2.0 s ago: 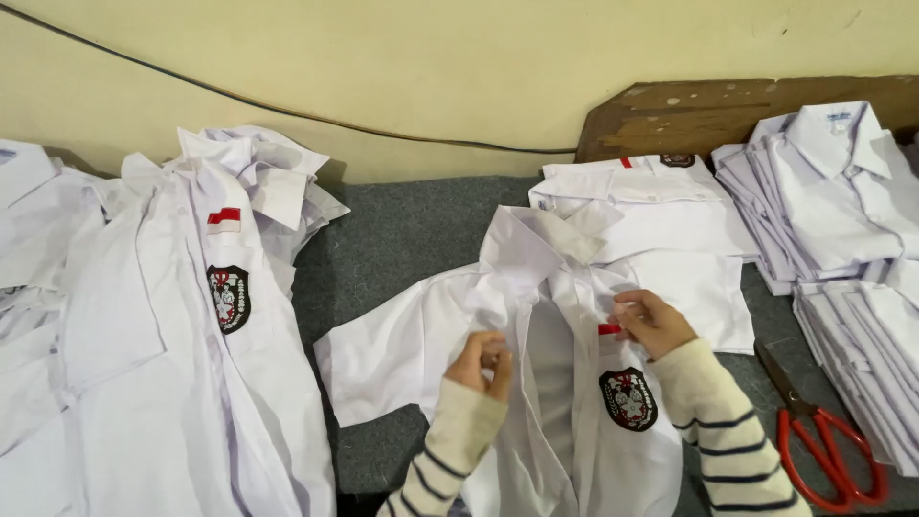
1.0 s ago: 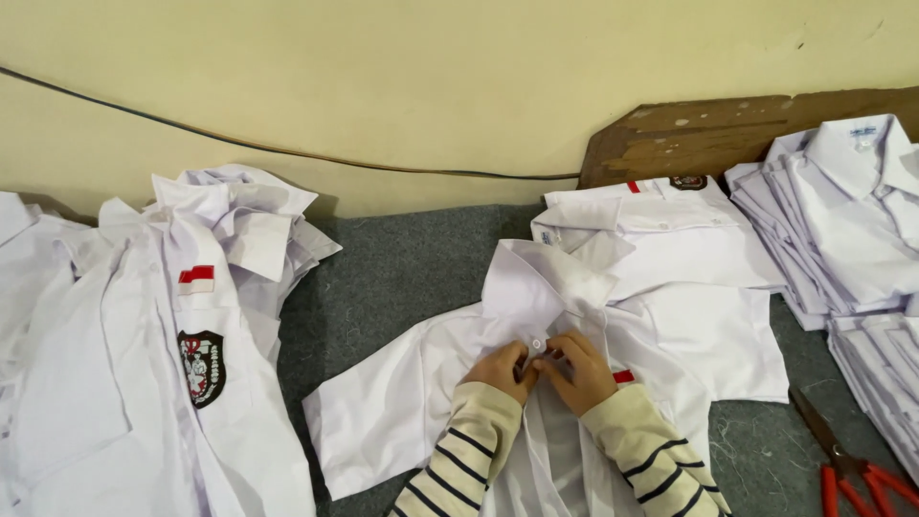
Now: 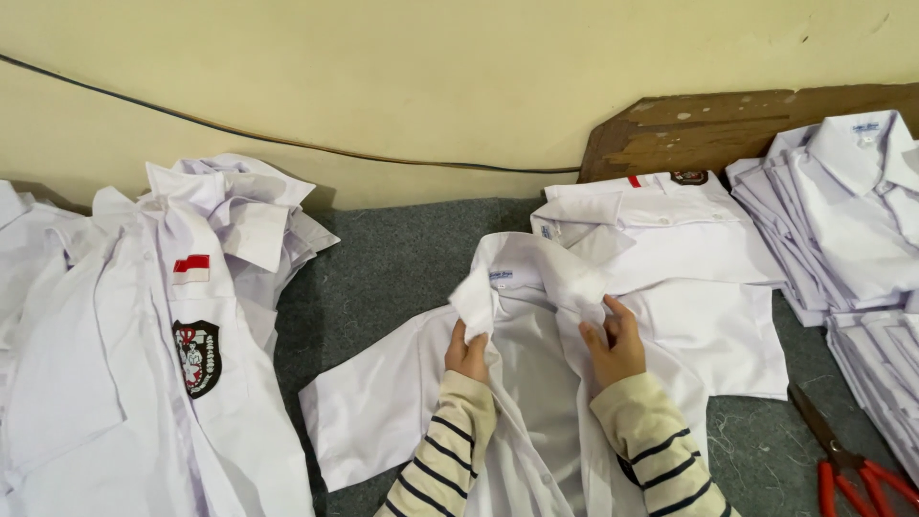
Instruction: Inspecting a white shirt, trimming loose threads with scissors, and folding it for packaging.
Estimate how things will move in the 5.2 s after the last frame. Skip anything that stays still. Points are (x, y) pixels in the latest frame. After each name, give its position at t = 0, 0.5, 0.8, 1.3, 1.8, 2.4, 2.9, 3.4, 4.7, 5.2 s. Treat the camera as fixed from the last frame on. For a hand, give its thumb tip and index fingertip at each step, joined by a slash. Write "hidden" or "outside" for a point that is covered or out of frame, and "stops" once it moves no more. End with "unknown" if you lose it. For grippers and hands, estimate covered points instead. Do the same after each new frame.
left hand: (483, 333)/(466, 315) (457, 316)/(437, 306) (431, 312)/(411, 306) (442, 321)/(418, 321) (445, 314)/(423, 321) (445, 314)/(425, 320) (453, 321)/(435, 312) (459, 326)/(447, 313) (480, 333)/(486, 323) (470, 322)/(483, 323)
right hand: (586, 326)/(610, 303) (644, 315)/(645, 311) (647, 311)/(650, 307) (647, 305)/(666, 294) (538, 366)/(538, 357) (537, 356)/(545, 355) (547, 345)/(552, 350) (556, 341)/(559, 346) (481, 161)/(495, 165) (541, 284)/(559, 258)

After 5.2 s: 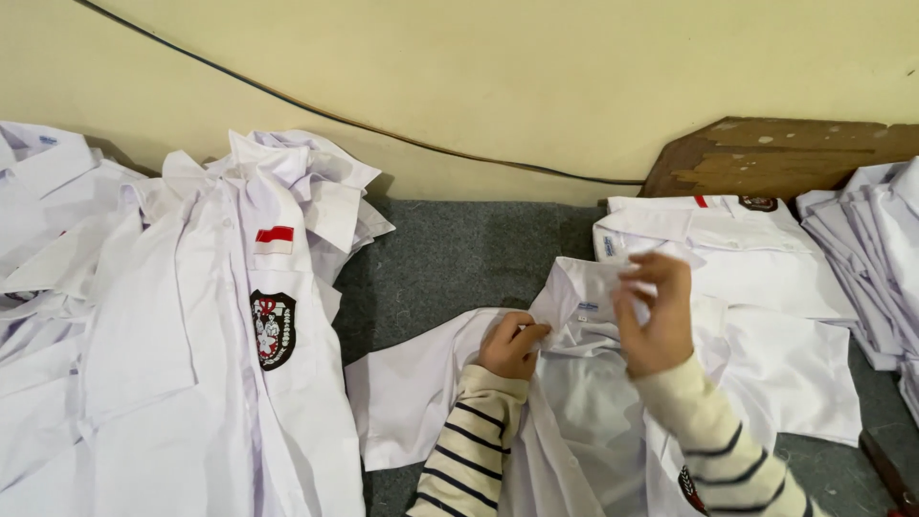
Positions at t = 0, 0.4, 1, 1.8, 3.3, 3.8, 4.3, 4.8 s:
left hand: (530, 323)/(544, 326) (563, 347)/(570, 329) (570, 343)/(571, 345) (564, 346)/(571, 341) (565, 343)/(575, 338) (581, 347)/(586, 345) (581, 351)/(578, 354) (576, 349)/(577, 350)
right hand: (617, 292)/(642, 268) (576, 355)/(579, 341) (574, 359)/(573, 361) (570, 361)/(572, 356) (571, 360)/(574, 359) (579, 354)/(583, 355) (581, 356)/(583, 359) (583, 353)/(584, 347)

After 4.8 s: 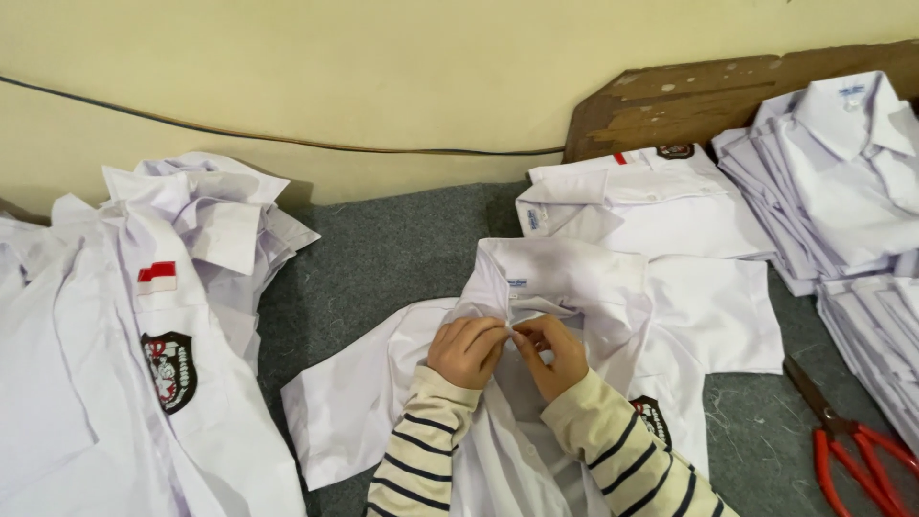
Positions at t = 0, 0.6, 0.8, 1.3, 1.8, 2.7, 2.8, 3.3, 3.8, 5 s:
red-handled scissors: (839, 428) (838, 436) (836, 435) (835, 441) (634, 358) (588, 356) (589, 357) (588, 363) (592, 370) (590, 373)
left hand: (504, 331)/(506, 332) (495, 334)/(501, 336) (493, 335)/(499, 334) (497, 331)/(500, 330) (495, 322)/(492, 324) (486, 328)/(488, 327) (487, 328)/(488, 327) (485, 325)/(482, 327) (489, 325)/(488, 327) (501, 329)/(500, 331)
right hand: (516, 334)/(516, 328) (834, 481)/(873, 457) (834, 470)/(876, 467) (830, 469)/(873, 471) (625, 385)/(639, 352) (591, 382)/(602, 345) (594, 380)/(603, 343) (596, 387)/(610, 351) (594, 398)/(616, 359) (590, 397)/(625, 365)

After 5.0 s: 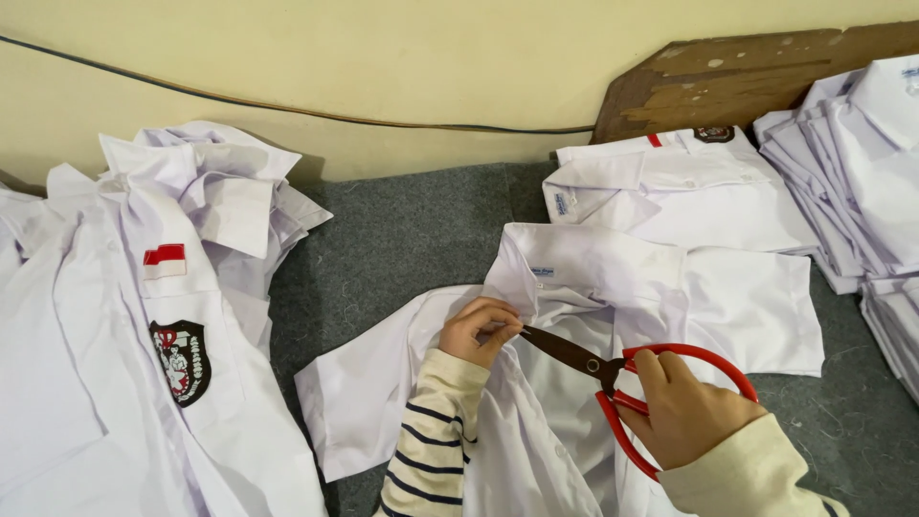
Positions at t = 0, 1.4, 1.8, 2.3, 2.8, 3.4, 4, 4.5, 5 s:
red-handled scissors: (617, 376) (612, 368) (612, 371) (607, 368) (626, 369) (864, 392) (861, 376) (877, 395) (877, 395)
left hand: (520, 325)/(518, 325) (519, 321)/(517, 327) (518, 323)/(518, 327) (507, 310)/(505, 313) (395, 278)/(399, 275) (316, 273)/(317, 270) (312, 276)/(314, 260) (389, 262)/(390, 273) (458, 285)/(448, 278)
right hand: (613, 398)/(652, 366) (611, 391)/(639, 358) (605, 394)/(631, 362) (606, 392)/(629, 354) (620, 400)/(656, 370) (841, 407)/(898, 422) (853, 392)/(903, 401) (684, 310)/(707, 293) (695, 278)/(691, 276)

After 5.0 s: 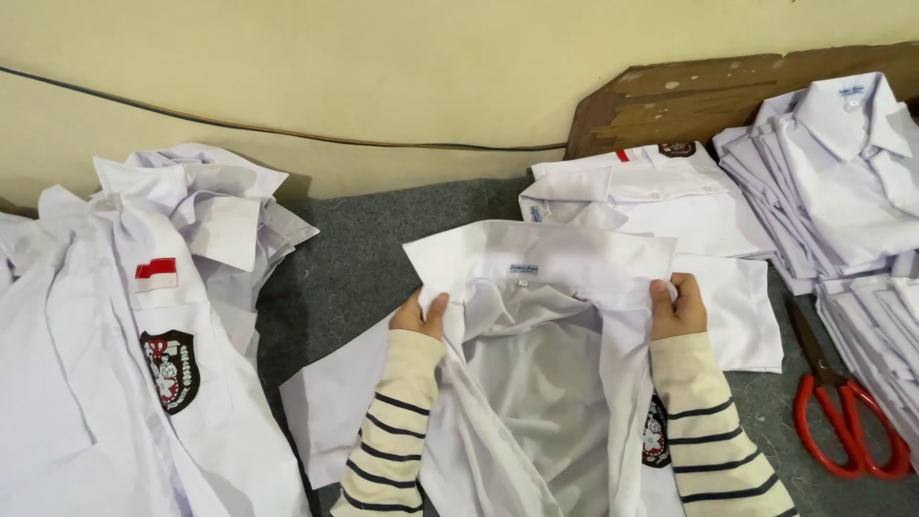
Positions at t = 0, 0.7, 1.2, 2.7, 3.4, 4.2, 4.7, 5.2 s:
white short-sleeved uniform shirt: (537, 379) (524, 402) (529, 405) (571, 416) (565, 407) (555, 408) (549, 400) (567, 405)
left hand: (442, 296)/(433, 290) (394, 294)/(379, 280) (401, 295)/(388, 282) (400, 290)/(389, 277) (402, 288)/(391, 275) (407, 291)/(397, 277) (405, 288)/(389, 271) (419, 294)/(410, 275)
right hand: (665, 284)/(662, 283) (637, 286)/(654, 271) (698, 429)/(694, 433) (893, 360)/(916, 371) (587, 443)/(569, 401) (776, 328)/(752, 303) (680, 409)/(684, 362) (785, 297)/(798, 302)

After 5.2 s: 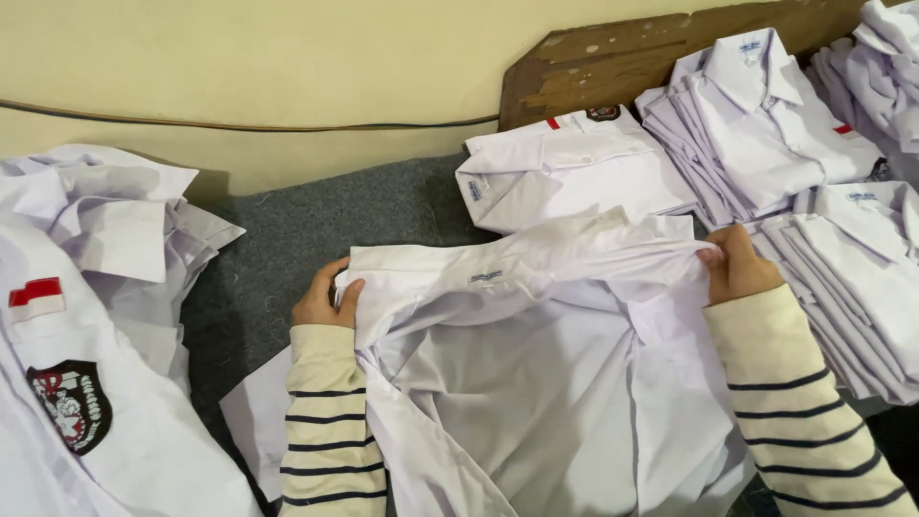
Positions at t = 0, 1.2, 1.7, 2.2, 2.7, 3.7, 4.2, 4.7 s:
left hand: (358, 283)/(347, 264) (599, 335)/(586, 334) (607, 342)/(596, 340) (612, 341)/(600, 335) (602, 332)/(597, 327) (612, 342)/(607, 325) (612, 337)/(606, 334) (616, 330)/(610, 327)
right hand: (706, 245)/(717, 249) (666, 302)/(683, 303) (671, 299)/(693, 306) (667, 298)/(689, 309) (659, 294)/(682, 314) (614, 342)/(620, 331) (615, 339)/(627, 329) (623, 331)/(628, 331)

